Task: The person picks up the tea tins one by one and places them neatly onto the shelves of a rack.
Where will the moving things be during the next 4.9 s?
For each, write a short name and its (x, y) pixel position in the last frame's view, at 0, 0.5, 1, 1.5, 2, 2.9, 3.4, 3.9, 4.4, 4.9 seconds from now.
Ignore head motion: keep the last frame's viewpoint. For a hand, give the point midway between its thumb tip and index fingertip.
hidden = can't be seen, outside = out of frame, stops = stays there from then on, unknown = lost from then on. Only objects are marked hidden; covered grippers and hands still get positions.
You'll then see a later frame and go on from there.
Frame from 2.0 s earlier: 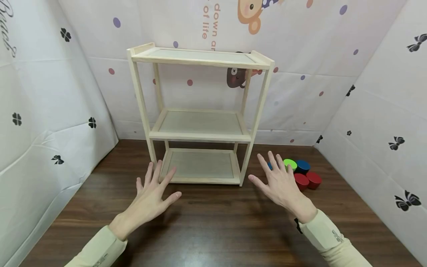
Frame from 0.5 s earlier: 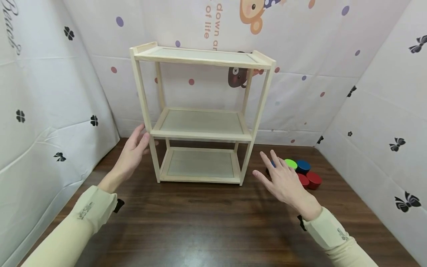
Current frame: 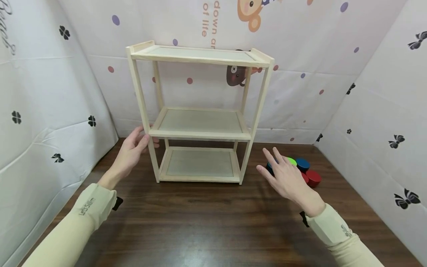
blue round tea tin: (271, 167) (271, 167) (271, 167) (271, 167) (271, 167) (272, 166) (272, 166) (271, 163) (270, 158) (271, 149)
left hand: (149, 130) (151, 139) stops
right hand: (263, 159) (267, 158) (273, 155) (280, 158) (275, 163) (273, 165) (274, 165) (272, 162) (272, 156) (273, 147)

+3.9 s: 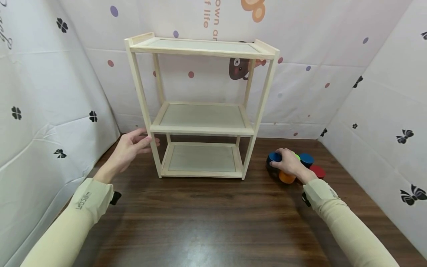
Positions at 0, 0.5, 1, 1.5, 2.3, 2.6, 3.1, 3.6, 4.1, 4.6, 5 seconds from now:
blue round tea tin: (274, 159) (274, 155) (275, 146) (277, 138) (278, 132) (279, 129) (279, 123) (279, 118) (280, 112) (282, 107) (283, 102)
right hand: (276, 158) (275, 152) (276, 143) (278, 135) (279, 129) (279, 125) (279, 119) (279, 114) (281, 108) (283, 102) (284, 96)

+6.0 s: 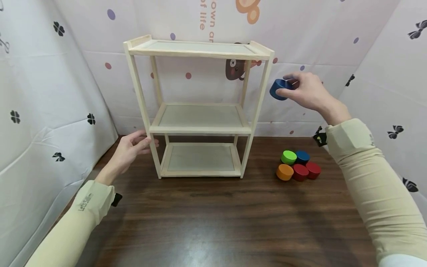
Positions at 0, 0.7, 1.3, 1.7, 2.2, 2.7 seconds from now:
blue round tea tin: (280, 90) (285, 75) (289, 59) (290, 45) (282, 35) (268, 23)
right hand: (282, 83) (289, 66) (296, 48) (297, 35) (289, 23) (273, 11)

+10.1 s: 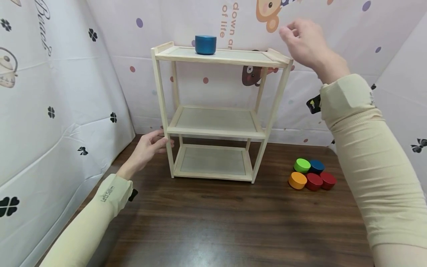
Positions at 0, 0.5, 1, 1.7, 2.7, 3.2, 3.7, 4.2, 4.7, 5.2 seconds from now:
right hand: (288, 25) (302, 45) (307, 64) (309, 96) (308, 131) (305, 148) (305, 157) (307, 160) (306, 162) (305, 165)

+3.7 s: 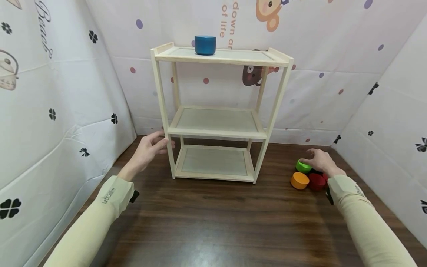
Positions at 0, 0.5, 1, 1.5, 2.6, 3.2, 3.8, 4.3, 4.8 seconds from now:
green round tea tin: (304, 166) (304, 166) (303, 166) (302, 167) (300, 162) (299, 153) (298, 147) (298, 141) (298, 138)
right hand: (307, 157) (309, 160) (308, 162) (307, 165) (304, 157) (302, 149) (300, 141) (300, 136) (300, 133)

